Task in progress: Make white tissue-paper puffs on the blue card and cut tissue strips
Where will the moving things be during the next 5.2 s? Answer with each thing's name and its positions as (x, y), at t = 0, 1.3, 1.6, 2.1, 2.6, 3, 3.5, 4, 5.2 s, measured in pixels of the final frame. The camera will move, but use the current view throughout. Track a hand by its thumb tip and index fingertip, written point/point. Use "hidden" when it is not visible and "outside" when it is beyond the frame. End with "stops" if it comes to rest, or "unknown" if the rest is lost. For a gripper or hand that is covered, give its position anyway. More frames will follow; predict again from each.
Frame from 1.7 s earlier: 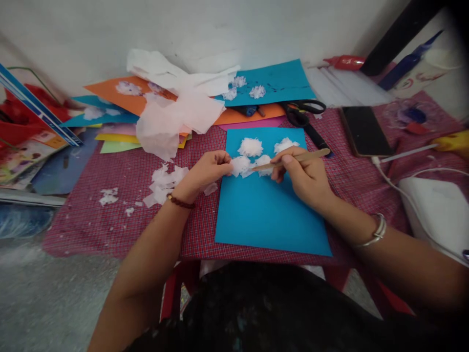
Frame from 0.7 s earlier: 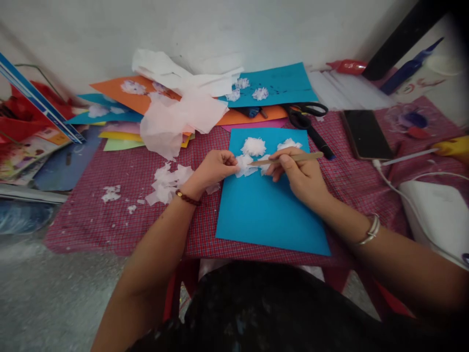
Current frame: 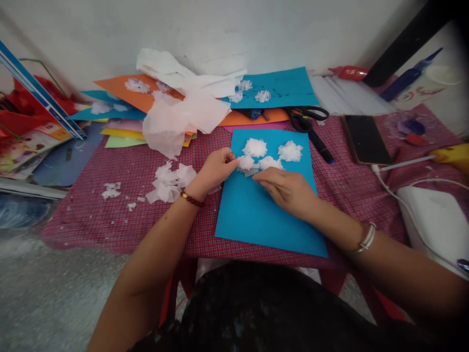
wooden stick tool: (268, 182) (290, 172) (289, 169) (304, 165) (288, 172) (285, 170) (293, 163) (303, 161) (288, 163)
left hand: (238, 163)/(234, 166) (232, 177)/(237, 180) (232, 177)/(237, 180) (235, 179)/(234, 180) (235, 179)/(238, 178) (235, 180)/(239, 179) (236, 177)/(237, 180) (217, 165)/(216, 166) (242, 178)/(240, 179)
right hand: (262, 183)/(252, 183) (281, 167)/(280, 174) (282, 164)/(281, 169) (301, 157)/(300, 166) (283, 164)/(281, 175) (281, 164)/(279, 172) (291, 152)/(288, 162) (300, 153)/(297, 160) (283, 153)/(283, 164)

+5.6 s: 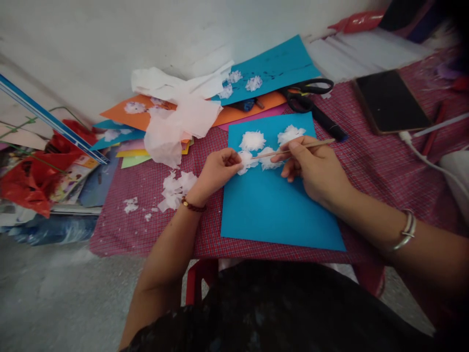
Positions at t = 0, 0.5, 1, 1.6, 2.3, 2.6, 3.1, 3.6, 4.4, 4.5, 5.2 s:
wooden stick tool: (292, 151) (291, 151) (279, 161) (279, 158) (279, 161) (272, 161) (276, 157) (277, 166) (271, 179) (284, 170) (285, 160)
small white tissue piece: hidden hidden hidden hidden (208, 183) (209, 173) (244, 171) (243, 169) (248, 164) hidden hidden
left hand: (241, 166)/(238, 166) (244, 167)/(242, 168) (244, 161)/(242, 161) (231, 154)/(234, 155) (213, 195)/(210, 193) (207, 178)/(205, 187) (240, 171)/(238, 174) (238, 168)/(235, 170) (239, 170)/(237, 163) (239, 165)/(237, 163) (201, 198)/(203, 190)
right hand: (285, 140)/(285, 151) (285, 141)/(284, 153) (269, 157)/(272, 165) (276, 150)/(275, 160) (277, 151)/(269, 164) (270, 158)/(264, 165) (275, 149)/(268, 159) (270, 163)/(265, 170) (266, 182)/(256, 182) (276, 168)/(266, 173) (279, 153)/(274, 164)

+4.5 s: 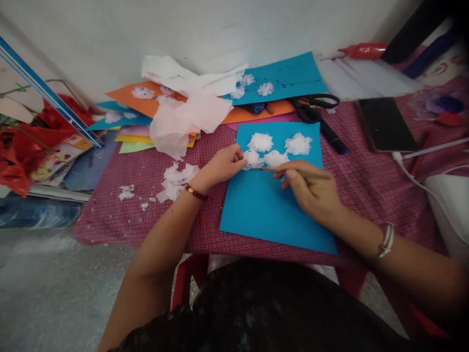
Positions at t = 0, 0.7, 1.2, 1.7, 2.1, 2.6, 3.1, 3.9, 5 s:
wooden stick tool: (292, 173) (292, 164) (290, 165) (282, 164) (284, 160) (290, 163) (280, 180) (295, 162) (295, 161)
small white tissue piece: hidden hidden (199, 179) (235, 151) (240, 171) (250, 165) (249, 164) hidden hidden
left hand: (244, 164)/(243, 162) (203, 192)/(206, 185) (199, 176)/(195, 185) (229, 148)/(226, 152) (239, 168)/(239, 169) (244, 166)/(246, 161) (238, 158)/(242, 160) (229, 148)/(230, 150) (198, 174)/(200, 173)
right hand: (285, 170)/(273, 174) (286, 157)/(281, 166) (285, 157)/(280, 166) (279, 161)/(272, 166) (279, 157)/(272, 160) (285, 156)/(278, 162) (271, 179)/(260, 179) (293, 152)/(285, 162) (289, 156)/(284, 164)

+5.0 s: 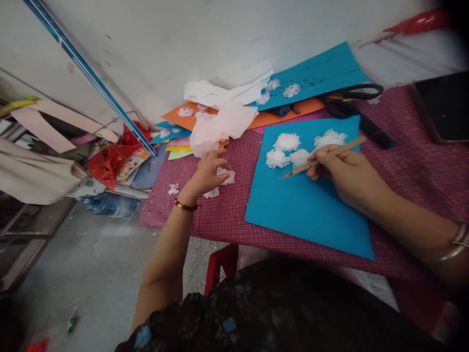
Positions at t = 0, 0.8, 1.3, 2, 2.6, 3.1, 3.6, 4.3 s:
wooden stick tool: (323, 157) (324, 156) (321, 152) (318, 153) (325, 153) (314, 164) (332, 153) (322, 159)
small white tissue piece: hidden (238, 156) (276, 172) (271, 178) (277, 163) (274, 163) hidden hidden
left hand: (227, 173)/(229, 172) (233, 153)/(232, 157) (279, 168)/(276, 170) (274, 175)/(271, 176) (275, 163)/(275, 165) (263, 152)/(265, 151) (264, 156)/(267, 154) (222, 182)/(220, 184)
right hand: (316, 153)/(311, 161) (313, 151)/(311, 160) (313, 149)/(308, 154) (310, 147)/(308, 154) (318, 145)/(315, 155) (305, 163)/(294, 166) (323, 150)/(311, 157) (313, 155)/(305, 165)

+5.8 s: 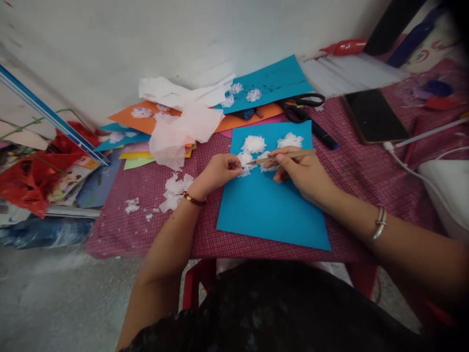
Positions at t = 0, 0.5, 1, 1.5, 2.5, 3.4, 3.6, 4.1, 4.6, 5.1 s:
wooden stick tool: (281, 157) (271, 170) (265, 185) (291, 158) (283, 156) (281, 154) (293, 152) (276, 167) (265, 182) (293, 158)
small white tissue piece: hidden hidden hidden hidden (214, 162) (250, 173) (247, 167) (248, 166) (245, 164) hidden
left hand: (241, 171)/(238, 175) (238, 171)/(240, 169) (239, 178)/(237, 165) (219, 162)/(223, 159) (206, 160)/(209, 161) (245, 172)/(243, 173) (242, 167)/(241, 170) (244, 162)/(239, 168) (235, 152)/(232, 163) (186, 132)/(192, 152)
right hand: (275, 154)/(271, 156) (266, 170)/(259, 172) (262, 186)/(251, 185) (287, 152)/(279, 160) (272, 158)/(270, 162) (272, 152)/(271, 155) (280, 151)/(278, 154) (268, 168)/(259, 170) (263, 184)/(253, 185) (284, 150)/(279, 163)

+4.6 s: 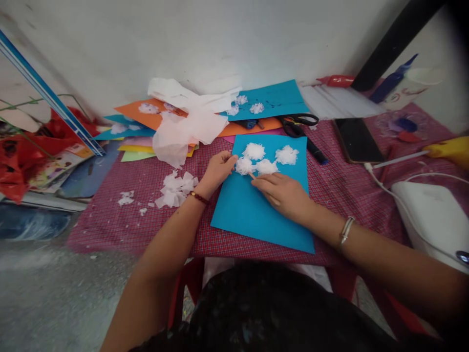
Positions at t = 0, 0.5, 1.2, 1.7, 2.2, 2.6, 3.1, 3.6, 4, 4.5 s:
wooden stick tool: (262, 187) (289, 167) (282, 167) (279, 167) (280, 165) (279, 165) (279, 165) (290, 163) (280, 171) (266, 186)
small white tissue piece: hidden hidden (181, 169) (233, 165) (239, 174) (236, 172) (244, 177) (248, 173) (249, 173) (245, 169)
left hand: (236, 157)/(233, 166) (194, 131)/(197, 151) (187, 166)/(183, 166) (238, 161)/(231, 160) (244, 167)/(236, 168) (237, 169)/(235, 171) (246, 172)/(245, 172) (248, 172)/(250, 171) (249, 169)/(249, 171) (237, 174)/(237, 172)
right hand: (261, 188)/(251, 188) (282, 159)/(277, 169) (274, 166)/(272, 172) (268, 165)/(264, 167) (268, 164)/(266, 165) (268, 164)/(266, 165) (268, 163)/(266, 165) (278, 161)/(276, 164) (268, 172)/(263, 176) (263, 187)/(254, 188)

